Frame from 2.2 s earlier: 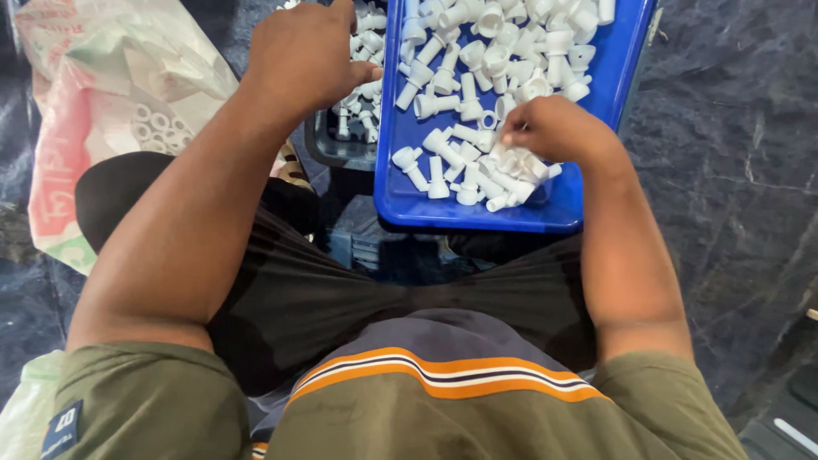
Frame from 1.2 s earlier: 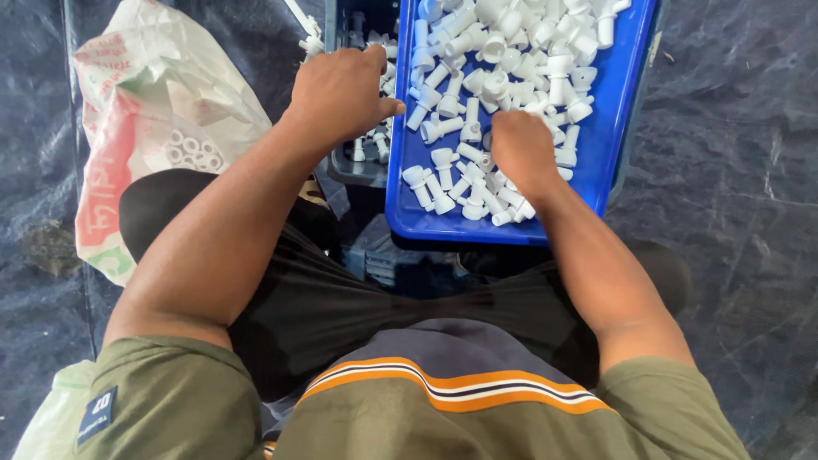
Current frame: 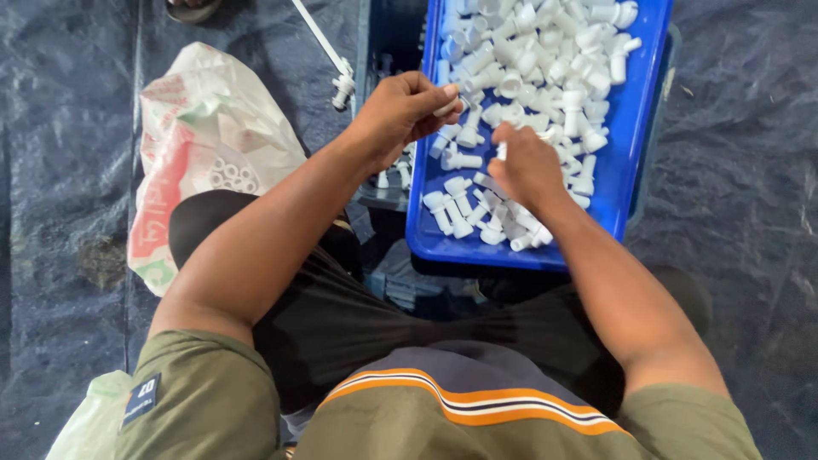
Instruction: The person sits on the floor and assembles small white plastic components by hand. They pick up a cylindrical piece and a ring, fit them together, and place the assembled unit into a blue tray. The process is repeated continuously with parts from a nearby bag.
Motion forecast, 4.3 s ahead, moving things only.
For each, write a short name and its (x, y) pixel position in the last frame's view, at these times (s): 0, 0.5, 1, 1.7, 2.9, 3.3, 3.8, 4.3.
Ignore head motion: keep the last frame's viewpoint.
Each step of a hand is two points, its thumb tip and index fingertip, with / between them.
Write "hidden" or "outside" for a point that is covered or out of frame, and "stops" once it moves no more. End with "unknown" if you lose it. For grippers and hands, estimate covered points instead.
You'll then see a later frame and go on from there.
white plastic cylindrical fitting: (502, 151) (497, 146) (483, 153) (485, 153) (518, 149) (521, 150) (520, 155) (515, 141)
small white plastic insert: (449, 103) (469, 121) (460, 147) (472, 145) (495, 138) (489, 139) (501, 149) (493, 131)
left hand: (454, 85)/(442, 98) (469, 126)/(479, 109) (476, 123)/(463, 151) (484, 128)/(474, 144) (490, 127)/(492, 128) (492, 160)/(502, 129) (501, 145)/(499, 122) (483, 154)/(500, 125)
right hand: (493, 164)/(498, 134) (493, 162)/(498, 135) (488, 172)/(482, 158) (485, 176)/(487, 155) (499, 157)/(514, 139) (520, 143)/(526, 136) (512, 150)/(520, 144) (519, 144)/(524, 134)

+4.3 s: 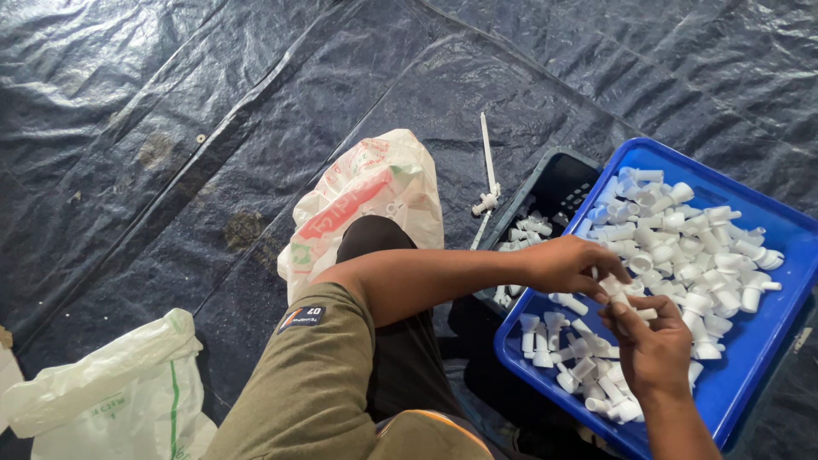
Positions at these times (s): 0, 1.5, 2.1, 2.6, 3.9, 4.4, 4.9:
white plastic cylindrical fitting: (625, 302) (628, 307) (642, 290) (633, 288) (626, 303) (630, 299) (608, 290)
small white plastic insert: (610, 284) (609, 296) (612, 277) (612, 268) (613, 282) (620, 283) (595, 275)
left hand: (599, 295)/(622, 282) (613, 293)/(605, 290) (609, 292)/(616, 267) (618, 266)/(611, 265) (613, 303)/(630, 283) (608, 286)/(621, 271) (597, 300)/(619, 277)
right hand: (623, 307)/(630, 301) (616, 303)/(622, 302) (622, 310)/(660, 286) (623, 304)/(640, 286) (641, 299)/(629, 298) (629, 305)/(631, 296) (596, 301)/(628, 299)

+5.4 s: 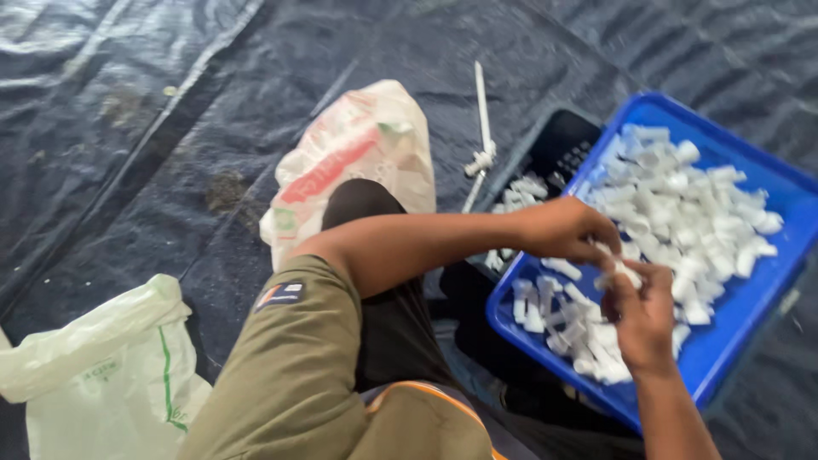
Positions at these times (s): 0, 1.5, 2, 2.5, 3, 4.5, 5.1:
white plastic cylindrical fitting: hidden hidden hidden hidden hidden (595, 255) (604, 268)
small white plastic insert: hidden hidden hidden hidden hidden (573, 232) (589, 249)
left hand: (607, 269)/(614, 256) (537, 204)/(523, 174) (546, 203)/(542, 185) (519, 227)/(519, 185) (508, 227)/(511, 194) (577, 236)/(587, 225) (593, 245)/(592, 249)
right hand: (621, 277)/(625, 267) (556, 272)/(556, 248) (532, 247)/(541, 212) (545, 247)/(540, 218) (544, 260)/(536, 240) (585, 258)/(604, 241) (590, 269)/(607, 254)

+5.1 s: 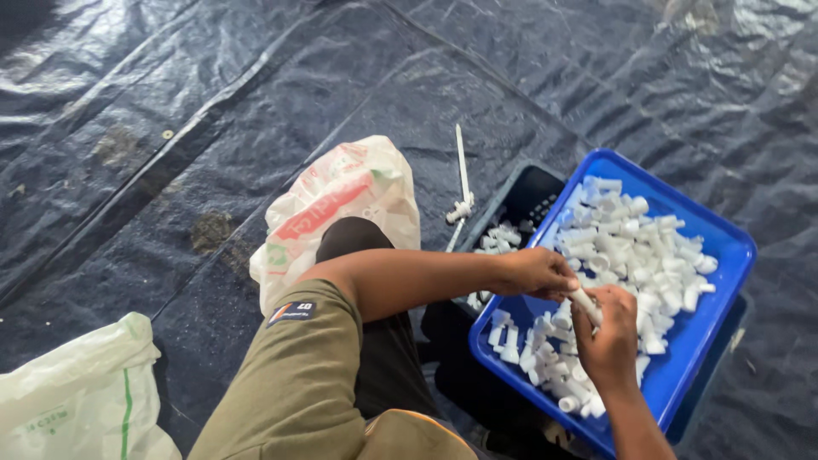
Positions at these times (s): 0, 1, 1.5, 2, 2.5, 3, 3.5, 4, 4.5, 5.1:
white plastic cylindrical fitting: (585, 304) (586, 311) (588, 313) (594, 313) (595, 321) (583, 313) (592, 315) (598, 307) (600, 302) (608, 296)
small white plastic insert: (570, 287) (570, 295) (576, 294) (588, 297) (583, 310) (574, 293) (579, 300) (578, 294) (586, 286) (595, 279)
left hand: (574, 283)/(572, 287) (578, 287)/(570, 301) (569, 308)/(590, 295) (591, 297)/(592, 281) (588, 311)/(590, 305) (571, 301)/(585, 294) (583, 298)/(576, 292) (591, 289)/(578, 289) (593, 281)/(576, 285) (594, 289)/(587, 278)
right hand: (573, 303)/(589, 290) (575, 309)/(586, 299) (594, 307)/(579, 303) (600, 307)/(587, 304) (583, 309)/(586, 310) (584, 308)/(582, 307) (577, 317)/(591, 302) (587, 314)/(604, 300) (588, 312)/(604, 295) (598, 307)/(613, 291)

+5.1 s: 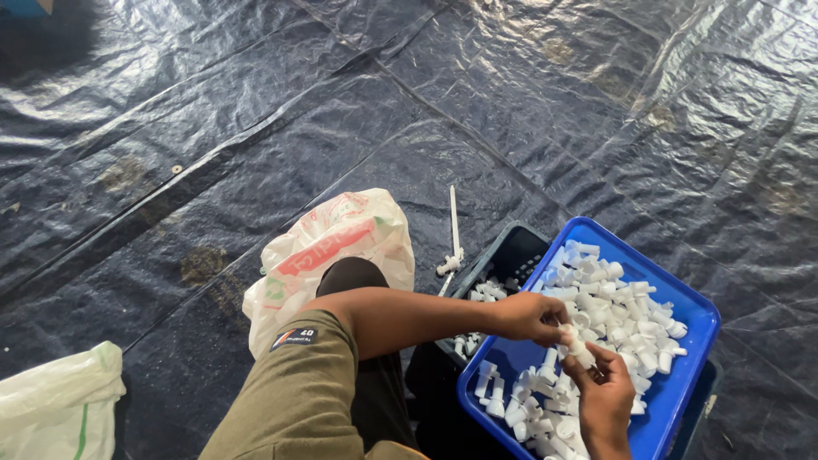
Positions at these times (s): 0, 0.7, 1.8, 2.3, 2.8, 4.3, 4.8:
white plastic cylindrical fitting: (579, 350) (578, 343) (543, 335) (583, 357) (574, 360) (573, 373) (584, 364)
small white plastic insert: (567, 333) (576, 328) (537, 324) (572, 341) (571, 345) (571, 357) (574, 347)
left hand: (567, 342)/(561, 331) (569, 338)/(586, 325) (547, 322)/(534, 317) (572, 339)/(568, 329) (561, 357)/(570, 340) (567, 361)/(579, 349) (575, 343)/(563, 342)
right hand: (570, 361)/(583, 347) (590, 354)/(575, 344) (539, 345)/(554, 331) (576, 356)/(583, 352) (589, 364)/(582, 379) (586, 368)/(565, 380) (577, 366)/(588, 358)

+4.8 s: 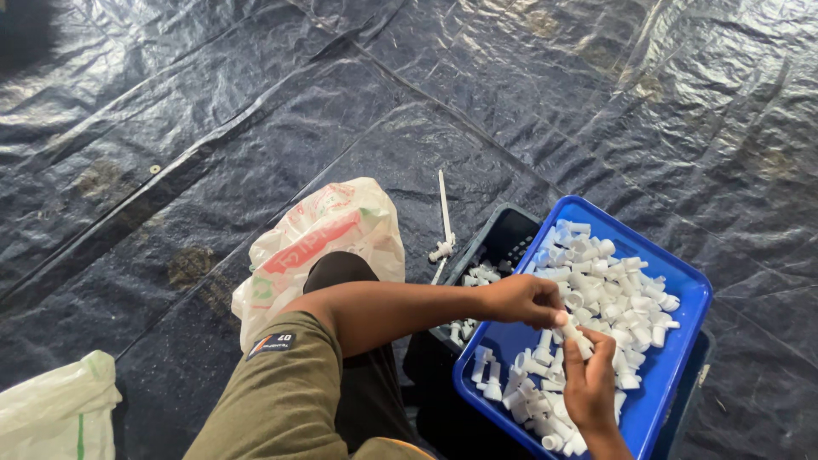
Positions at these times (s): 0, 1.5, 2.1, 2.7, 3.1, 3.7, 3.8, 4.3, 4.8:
white plastic cylindrical fitting: (578, 339) (594, 330) hidden hidden hidden hidden hidden hidden hidden
left hand: (566, 319)/(556, 318) (485, 257)/(480, 241) (494, 270)/(486, 248) (501, 281)/(499, 264) (438, 241)/(431, 226) (322, 241)/(315, 229) (314, 247)/(307, 237) (301, 266)/(295, 255) (307, 270)/(303, 258)
right hand: (571, 342)/(582, 332) (583, 330)/(592, 326) (509, 342)/(505, 330) (551, 317)/(545, 289) (572, 338)/(571, 326) (549, 329)/(540, 317) (553, 332)/(543, 326) (506, 340)/(519, 312) (501, 320)/(508, 300)

